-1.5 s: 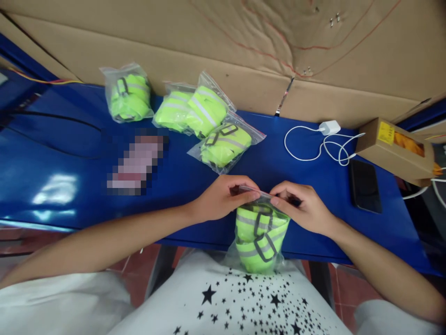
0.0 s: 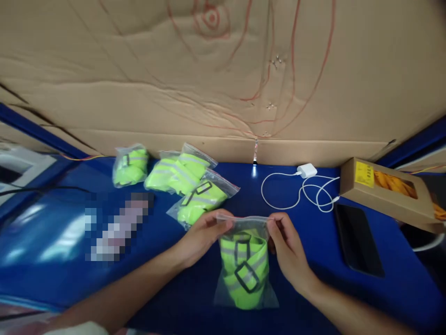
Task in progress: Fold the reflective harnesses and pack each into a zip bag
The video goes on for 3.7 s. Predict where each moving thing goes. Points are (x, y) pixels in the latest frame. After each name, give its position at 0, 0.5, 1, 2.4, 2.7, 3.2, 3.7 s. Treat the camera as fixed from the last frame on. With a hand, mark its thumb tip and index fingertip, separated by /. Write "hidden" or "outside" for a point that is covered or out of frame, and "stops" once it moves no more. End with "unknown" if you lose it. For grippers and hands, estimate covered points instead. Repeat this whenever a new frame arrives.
clear zip bag with neon yellow reflective harness: (245, 263) (240, 255) (241, 247) (232, 289) (232, 290) (238, 271) (216, 242)
left hand: (233, 220)/(234, 222) (226, 220)/(228, 230) (231, 226)/(230, 233) (233, 242)/(233, 245) (235, 243)/(236, 247) (218, 229)/(226, 245) (217, 260)/(201, 203)
right hand: (271, 219)/(267, 226) (272, 227)/(269, 237) (269, 224)/(269, 236) (245, 246)/(247, 247) (241, 244)/(244, 250) (260, 233)/(255, 230) (274, 212)/(263, 209)

